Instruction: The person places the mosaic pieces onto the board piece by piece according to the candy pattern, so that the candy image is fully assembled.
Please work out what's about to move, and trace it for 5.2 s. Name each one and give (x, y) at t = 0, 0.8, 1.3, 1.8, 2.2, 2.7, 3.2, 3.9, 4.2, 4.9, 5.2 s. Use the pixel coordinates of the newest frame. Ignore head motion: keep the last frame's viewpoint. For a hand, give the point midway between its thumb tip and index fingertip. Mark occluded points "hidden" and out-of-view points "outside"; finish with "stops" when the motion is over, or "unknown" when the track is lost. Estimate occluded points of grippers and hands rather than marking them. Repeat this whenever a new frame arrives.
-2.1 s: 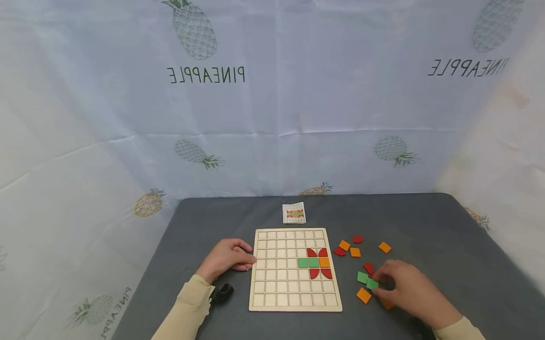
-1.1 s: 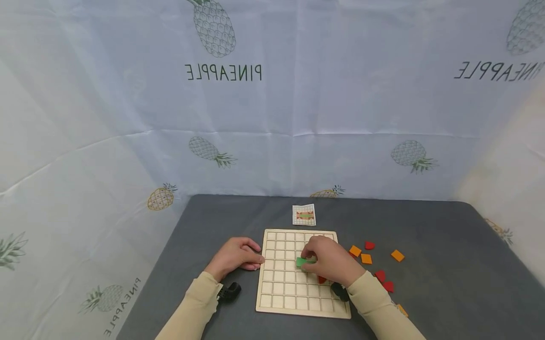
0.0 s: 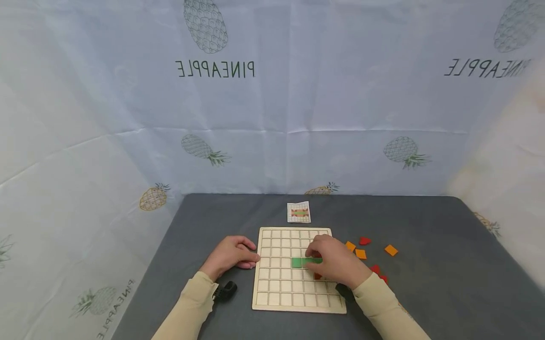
green square tile: (367, 280) (367, 280) (368, 281) (344, 267) (306, 259) (287, 261) stops
right hand: (308, 267) (367, 288) (369, 290) (343, 276) (306, 264) (285, 266) (286, 267) (290, 262) (314, 255) (386, 250) (393, 253)

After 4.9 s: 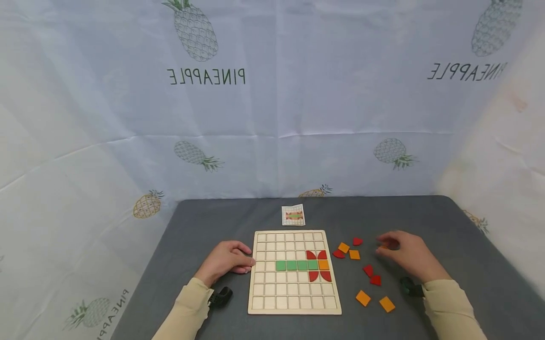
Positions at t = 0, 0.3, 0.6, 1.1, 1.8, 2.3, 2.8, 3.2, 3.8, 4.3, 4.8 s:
orange square tile: (383, 249) (383, 249) (384, 250) (383, 249) (323, 243) (302, 253) stops
right hand: (379, 250) (386, 252) (388, 255) (385, 255) (324, 250) (303, 259) (303, 260) (306, 259) (377, 293) (390, 319) (389, 313)

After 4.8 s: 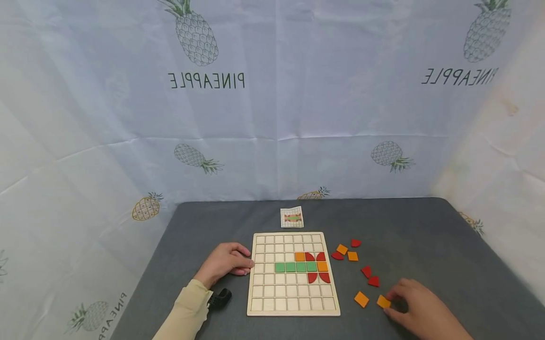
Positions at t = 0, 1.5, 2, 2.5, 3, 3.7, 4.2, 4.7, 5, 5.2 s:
orange square tile: (383, 302) (303, 277) stops
orange square tile: (353, 256) (353, 256) (353, 256) (353, 256) (353, 256) (353, 255) (320, 245) (292, 255) stops
right hand: (386, 314) (305, 284) (304, 285) (330, 265) (354, 260) (356, 261) (323, 252) (293, 260) stops

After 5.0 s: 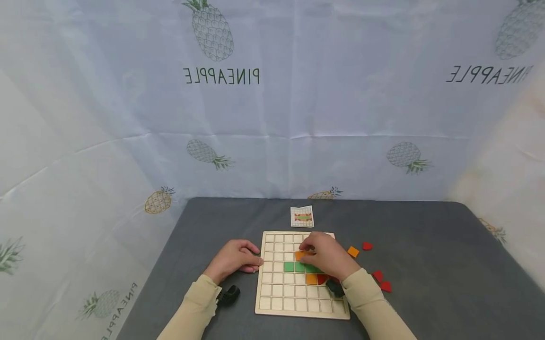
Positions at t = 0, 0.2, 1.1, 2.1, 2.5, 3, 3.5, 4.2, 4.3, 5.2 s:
orange square tile: (372, 305) (372, 305) (372, 305) (371, 304) (366, 297) (317, 278) (299, 277) stops
right hand: (300, 261) (300, 260) (336, 270) (376, 319) (370, 309) (323, 286) (304, 282) stops

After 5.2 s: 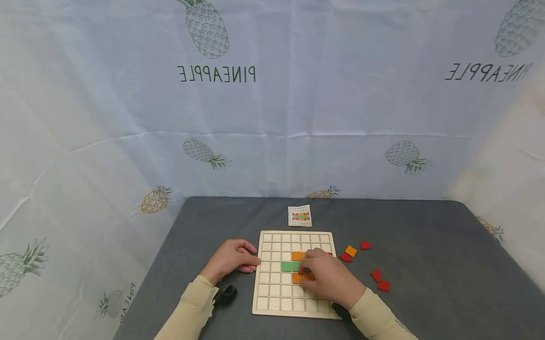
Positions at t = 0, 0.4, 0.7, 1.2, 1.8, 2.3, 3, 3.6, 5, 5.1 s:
red quarter-circle tile: (376, 276) (376, 276) (376, 276) (376, 275) (375, 275) (364, 272) (302, 255) (288, 255) stops
right hand: (300, 285) (300, 285) (309, 285) (370, 292) (381, 288) (364, 281) (304, 261) (288, 260) (324, 262) (337, 265)

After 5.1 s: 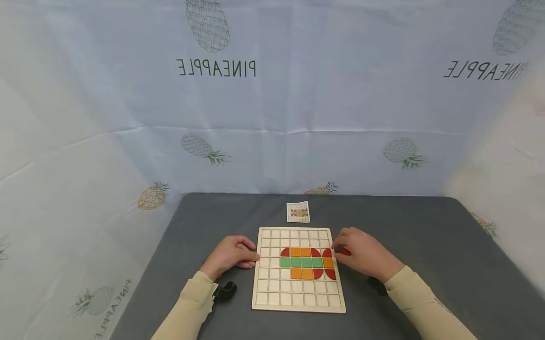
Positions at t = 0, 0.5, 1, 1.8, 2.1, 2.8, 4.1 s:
red quarter-circle tile: (344, 253) (344, 253) (344, 253) (347, 255) (347, 257) (302, 260) (286, 272)
right hand: (335, 259) (375, 276) (366, 268) (348, 263) (348, 264) (303, 267) (287, 279)

